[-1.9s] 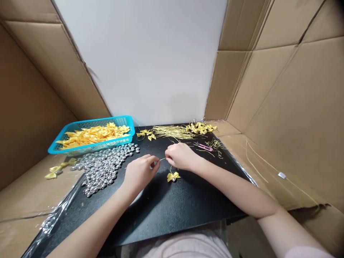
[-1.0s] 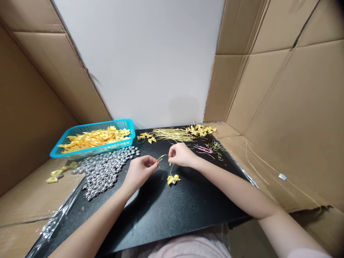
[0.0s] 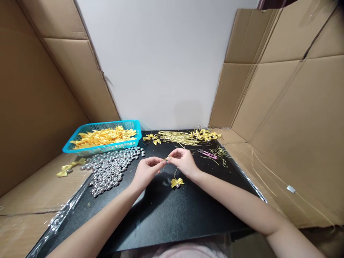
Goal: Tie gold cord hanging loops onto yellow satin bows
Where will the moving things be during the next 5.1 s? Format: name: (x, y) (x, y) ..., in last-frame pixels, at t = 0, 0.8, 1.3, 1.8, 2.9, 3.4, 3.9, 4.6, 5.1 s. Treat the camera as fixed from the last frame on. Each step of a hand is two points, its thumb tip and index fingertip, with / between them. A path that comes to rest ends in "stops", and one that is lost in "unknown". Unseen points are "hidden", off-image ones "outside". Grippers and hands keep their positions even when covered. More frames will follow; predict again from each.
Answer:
thin gold cord: (167, 160) (168, 160) (167, 161) (165, 161) (166, 162) (165, 163) (169, 163) (172, 166) (173, 166)
left hand: (169, 162)/(167, 164) (169, 163)/(166, 164) (167, 162)/(165, 164) (165, 161)/(164, 163) (165, 162)/(164, 164) (165, 162)/(165, 164) (168, 163)/(167, 167) (173, 167)/(171, 171) (171, 168)/(171, 171)
right hand: (167, 159)/(169, 158) (166, 159)/(170, 159) (164, 161)/(170, 159) (163, 160)/(168, 160) (163, 161)/(168, 161) (163, 161)/(168, 161) (169, 164)/(171, 163) (172, 166)/(172, 168) (173, 167)/(170, 168)

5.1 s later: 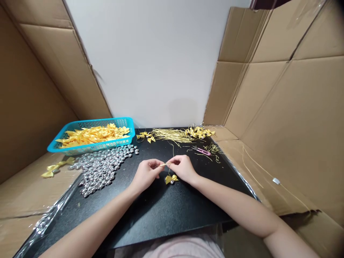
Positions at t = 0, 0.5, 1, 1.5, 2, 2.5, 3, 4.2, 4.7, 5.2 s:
yellow satin bow with silver bell: (171, 179) (171, 179) (172, 179) (169, 170) (170, 166) (170, 166) (169, 167) (169, 167) (171, 170) (164, 162)
thin gold cord: (167, 163) (169, 164) (170, 163) (172, 157) (172, 155) (171, 157) (171, 157) (168, 155) stops
left hand: (166, 166)/(166, 168) (168, 173)/(165, 172) (171, 180)/(168, 181) (170, 169)/(167, 167) (174, 172)/(170, 166) (173, 168)/(172, 167) (174, 169)/(172, 168) (168, 172)/(169, 175) (170, 174)/(171, 178) (165, 163)/(164, 165)
right hand: (167, 164)/(165, 166) (168, 164)/(167, 165) (169, 162)/(168, 164) (169, 171)/(171, 172) (172, 167)/(172, 168) (173, 166)/(172, 168) (171, 167)/(172, 169) (172, 163)/(169, 166) (167, 163)/(167, 166) (175, 160)/(176, 163)

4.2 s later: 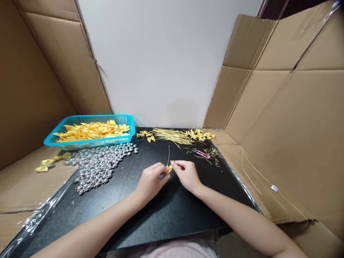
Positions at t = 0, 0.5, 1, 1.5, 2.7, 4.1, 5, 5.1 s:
yellow satin bow with silver bell: (169, 168) (171, 172) (164, 163) (158, 157) (168, 188) (169, 191) stops
thin gold cord: (169, 156) (169, 157) (168, 159) (174, 155) (163, 178) (162, 185) (161, 188) (157, 196)
left hand: (168, 173)/(169, 176) (170, 176)/(170, 179) (165, 164)/(163, 165) (159, 158)/(157, 158) (168, 189)/(163, 192) (171, 192)/(165, 195) (171, 196)/(165, 197) (171, 196)/(165, 197)
right hand: (172, 164)/(168, 167) (167, 163)/(167, 167) (177, 162)/(177, 164) (205, 147)/(201, 145) (174, 196)/(179, 210) (175, 197)/(181, 211) (176, 199)/(186, 210) (176, 199)/(186, 210)

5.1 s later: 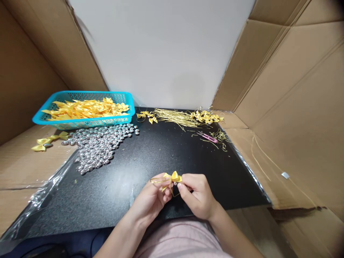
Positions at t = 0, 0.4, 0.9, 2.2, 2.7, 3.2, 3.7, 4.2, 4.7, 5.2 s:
yellow satin bow with silver bell: (173, 178) (173, 178) (172, 176) (173, 177) (171, 174) (173, 174) (173, 174) (172, 174) (172, 172) (167, 158)
thin gold cord: (160, 181) (161, 181) (160, 186) (162, 182) (159, 179) (168, 175) (174, 171) (173, 173) (172, 180) (168, 177)
left hand: (175, 182)/(168, 181) (175, 184)/(167, 184) (174, 179)/(167, 180) (177, 185)/(170, 182) (175, 179)/(169, 181) (176, 178)/(171, 183) (176, 178)/(171, 183) (176, 178)/(171, 184) (175, 175)/(171, 180) (170, 160)/(165, 164)
right hand: (180, 184)/(191, 196) (179, 185)/(188, 197) (181, 178)/(179, 181) (180, 178)/(179, 184) (179, 175)/(179, 181) (177, 182)/(171, 178) (178, 175)/(178, 172) (176, 177)/(174, 179) (191, 193)/(183, 199) (176, 209)/(174, 213)

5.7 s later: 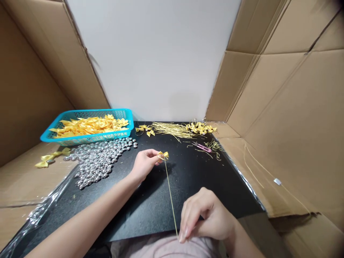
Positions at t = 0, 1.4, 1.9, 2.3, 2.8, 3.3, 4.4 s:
yellow satin bow with silver bell: (164, 155) (167, 163) (169, 164) (172, 169) (172, 172) (168, 170) (173, 168)
thin gold cord: (171, 197) (177, 174) (178, 181) (181, 185) (182, 185) (184, 183) (179, 181)
left hand: (167, 156)/(163, 157) (168, 164)/(164, 167) (170, 166)/(165, 167) (174, 170)/(174, 167) (174, 173)/(175, 172) (174, 171)/(174, 171) (172, 171)/(179, 168)
right hand: (183, 240)/(185, 242) (194, 168)/(192, 169) (188, 170)/(187, 172) (187, 166)/(186, 168) (187, 165)/(186, 167) (204, 172)/(204, 175) (180, 175)/(173, 176)

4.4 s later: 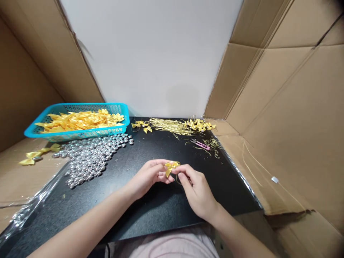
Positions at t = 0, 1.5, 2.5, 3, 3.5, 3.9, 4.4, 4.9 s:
thin gold cord: (177, 180) (178, 172) (182, 165) (179, 157) (175, 180) (174, 181) (177, 157) (177, 158)
left hand: (170, 170)/(177, 166) (174, 170)/(178, 164) (176, 169)/(180, 164) (174, 167)/(179, 167) (172, 170)/(173, 165) (172, 168)/(168, 167) (173, 169)/(170, 173) (174, 169)/(170, 173)

